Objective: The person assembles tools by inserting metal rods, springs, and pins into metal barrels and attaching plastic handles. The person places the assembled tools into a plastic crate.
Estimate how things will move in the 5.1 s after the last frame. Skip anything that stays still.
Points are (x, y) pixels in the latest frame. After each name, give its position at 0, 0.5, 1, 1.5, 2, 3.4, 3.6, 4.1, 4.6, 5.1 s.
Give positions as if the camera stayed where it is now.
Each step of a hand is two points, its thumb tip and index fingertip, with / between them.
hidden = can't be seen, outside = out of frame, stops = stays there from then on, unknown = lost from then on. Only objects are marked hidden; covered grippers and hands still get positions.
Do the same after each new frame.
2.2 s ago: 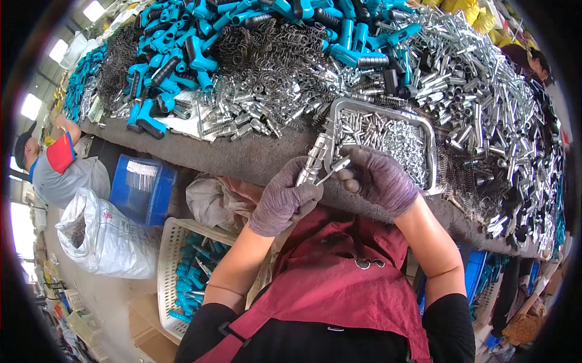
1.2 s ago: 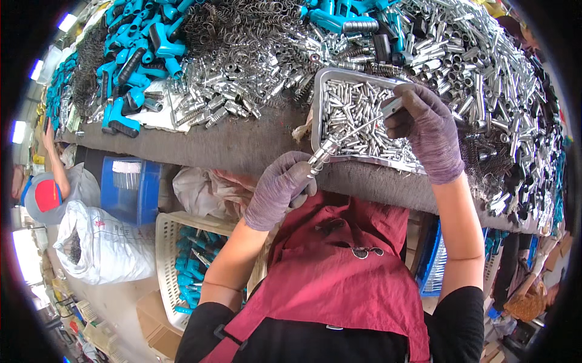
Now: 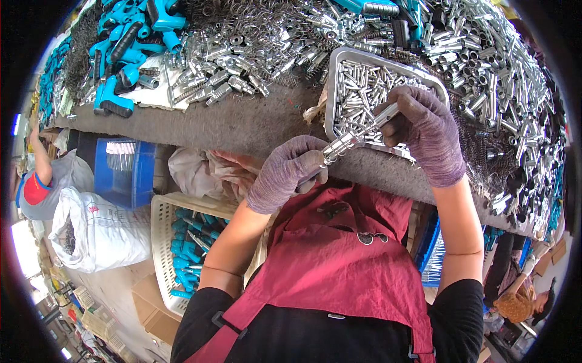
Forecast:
metal barrel with spring: (336, 148) (338, 152) (335, 154) (336, 157) (334, 171) (335, 158) (336, 158) (341, 167) (335, 147) (274, 101)
metal rod with cylindrical head: (384, 115) (383, 119) (381, 122) (382, 126) (393, 140) (367, 134) (368, 134) (373, 146) (353, 126) hidden
left hand: (320, 153)/(328, 151) (320, 157)/(328, 158) (316, 160)/(325, 159) (320, 162)/(328, 161) (317, 177)/(325, 171) (317, 167)/(326, 165) (316, 169)/(325, 168) (326, 176)/(332, 170) (319, 156)/(325, 156) (264, 118)/(271, 118)
right hand: (406, 95)/(387, 96) (405, 101)/(387, 99) (403, 103)/(385, 103) (405, 106)/(386, 106) (422, 121)/(401, 115) (373, 131)/(361, 127) (365, 135)/(358, 129) (384, 142)/(366, 138) (370, 111)/(346, 113) outside

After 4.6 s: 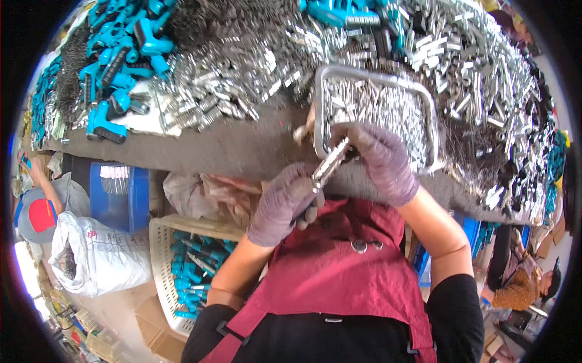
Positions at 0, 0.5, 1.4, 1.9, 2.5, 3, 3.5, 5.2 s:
metal barrel with spring: (326, 169) (265, 126) (324, 170) (385, 207) hidden hidden hidden hidden
teal plastic handle: hidden outside (425, 123) (435, 168) (414, 217) (397, 210) (365, 178) (363, 186)
left hand: (311, 178)/(317, 177) (256, 144)/(262, 143) (310, 182)/(314, 176) (369, 221)/(370, 214) (381, 226)/(372, 224) (392, 213)/(383, 207) (367, 202)/(363, 195) (360, 201)/(360, 186)
right hand: (356, 133)/(334, 134) (346, 9)/(356, 9) (446, 118)/(437, 84) (450, 158)/(449, 142) (438, 185)/(432, 183) (424, 173)/(421, 173) (380, 136)/(377, 128) (397, 134)/(393, 126)

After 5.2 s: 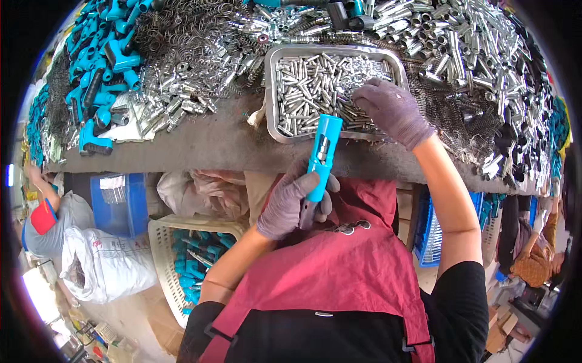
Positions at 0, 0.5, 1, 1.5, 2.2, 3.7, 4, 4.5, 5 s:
teal plastic handle: (322, 159) (342, 181) (358, 173) (372, 200) (331, 208) (353, 213) (361, 222) (329, 191) (322, 186)
left hand: (319, 175)/(326, 160) (334, 192)/(345, 183) (343, 211)/(350, 202) (352, 219)/(363, 210) (328, 221)/(334, 210) (349, 231)/(352, 217) (361, 240)/(359, 216) (323, 198)/(333, 191) (314, 183)/(334, 189)
right hand: (362, 101)/(358, 93) (348, 202)/(339, 187) (377, 224)/(383, 216) (397, 338)/(394, 336) (362, 99)/(354, 90) (364, 227)/(361, 215) (370, 231)/(370, 209) (364, 98)/(364, 92) (338, 186)/(343, 174)

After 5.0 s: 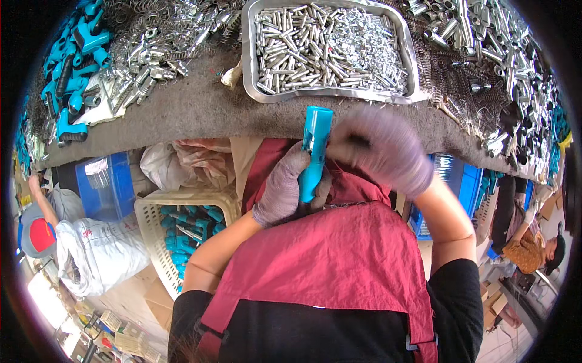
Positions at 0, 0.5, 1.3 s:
teal plastic handle: (314, 152) (334, 160) (309, 84)
left hand: (303, 150)/(328, 157) (346, 202)/(345, 161) (301, 123)/(282, 83)
right hand: (333, 154)/(339, 139) (334, 189)/(330, 154) (380, 66)/(381, 60)

